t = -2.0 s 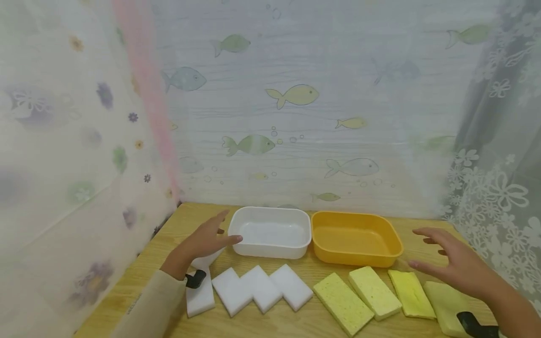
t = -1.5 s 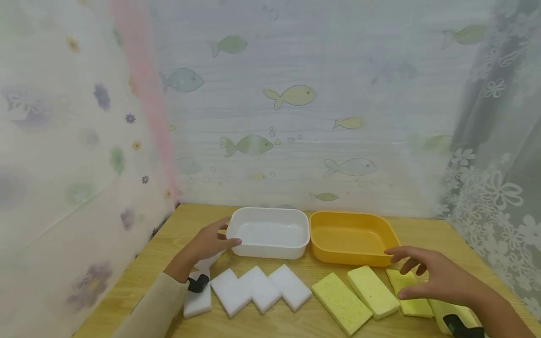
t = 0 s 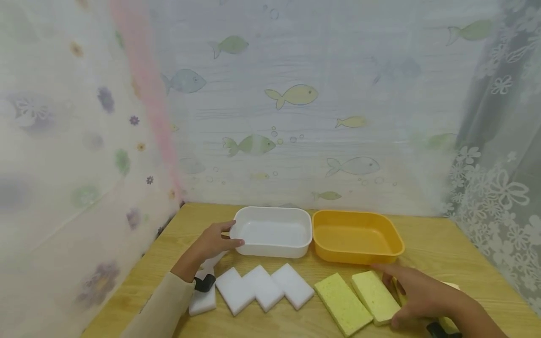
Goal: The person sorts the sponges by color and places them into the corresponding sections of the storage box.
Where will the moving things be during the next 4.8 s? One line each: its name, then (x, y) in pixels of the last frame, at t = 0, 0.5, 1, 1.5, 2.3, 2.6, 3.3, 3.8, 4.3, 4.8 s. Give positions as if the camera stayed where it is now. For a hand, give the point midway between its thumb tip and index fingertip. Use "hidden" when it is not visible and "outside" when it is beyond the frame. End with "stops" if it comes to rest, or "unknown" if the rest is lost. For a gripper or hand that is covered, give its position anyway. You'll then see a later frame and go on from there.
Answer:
pale yellow sponge: (376, 296) (377, 297) (380, 293) (375, 289) (345, 253) (329, 244) (305, 225) (296, 222) (295, 224) (290, 230)
right hand: (376, 290) (378, 292) (382, 288) (379, 285) (348, 256) (332, 246) (307, 228) (298, 223) (297, 224) (294, 222)

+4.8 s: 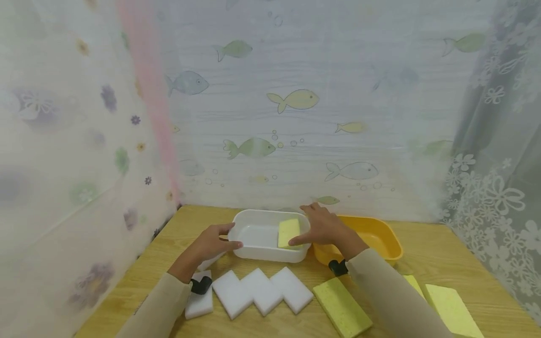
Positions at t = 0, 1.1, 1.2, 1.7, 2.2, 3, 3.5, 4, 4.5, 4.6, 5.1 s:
right hand: (293, 225) (311, 243) (314, 249) (330, 274) (346, 286) (351, 298) (351, 301) (351, 303) (347, 303) stops

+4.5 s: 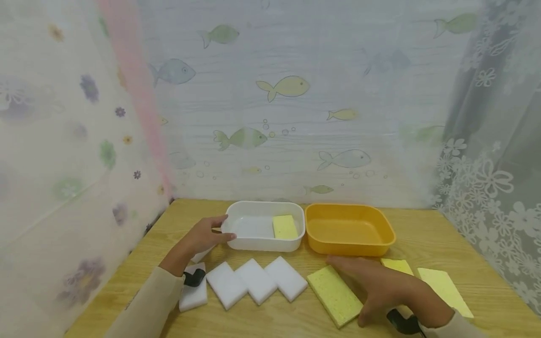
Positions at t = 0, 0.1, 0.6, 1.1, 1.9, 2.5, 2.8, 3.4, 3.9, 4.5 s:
large speckled yellow sponge: (336, 296) (336, 296) (337, 295) (334, 290) (318, 261) (304, 240) (298, 232) (291, 221) (285, 218) (284, 220)
right hand: (340, 290) (340, 291) (337, 291) (334, 286) (322, 258) (309, 239) (302, 231) (294, 221) (288, 215) (287, 216)

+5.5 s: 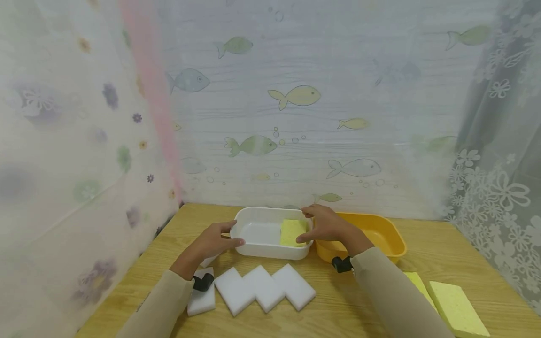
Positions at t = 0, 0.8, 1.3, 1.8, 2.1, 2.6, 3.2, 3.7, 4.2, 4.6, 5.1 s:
thin bright yellow sponge: (418, 284) (418, 284) (418, 284) (418, 284) (418, 284) (418, 284) (414, 297) (403, 299) (393, 299) (387, 299) (375, 296)
right hand: (296, 225) (313, 228) (337, 243) (379, 255) (404, 260) (416, 281) (416, 288) (404, 289) (394, 286) (385, 281) (378, 278)

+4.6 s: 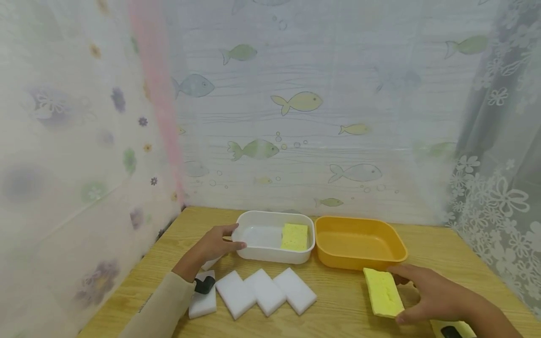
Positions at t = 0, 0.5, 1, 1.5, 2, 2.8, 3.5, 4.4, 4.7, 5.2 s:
thin bright yellow sponge: (384, 292) (376, 288) (366, 277) (348, 265) (334, 255) (310, 240) (296, 225) (277, 221) (274, 225) (272, 227)
right hand: (386, 285) (379, 282) (368, 272) (350, 264) (335, 256) (314, 245) (298, 229) (280, 224) (277, 226) (275, 229)

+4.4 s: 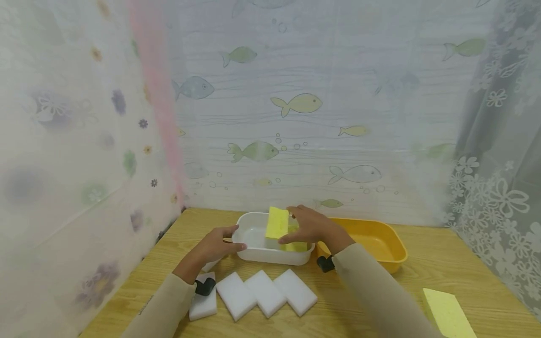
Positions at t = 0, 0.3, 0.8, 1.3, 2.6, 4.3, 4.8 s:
thin bright yellow sponge: (277, 223) (274, 226) (272, 228) (276, 236) stops
thick light yellow sponge: (449, 314) (449, 314) (449, 314) (449, 314) (449, 314) (446, 315) (405, 309)
right hand: (280, 225) (277, 227) (275, 230) (275, 230) (295, 231) (431, 290) (394, 291)

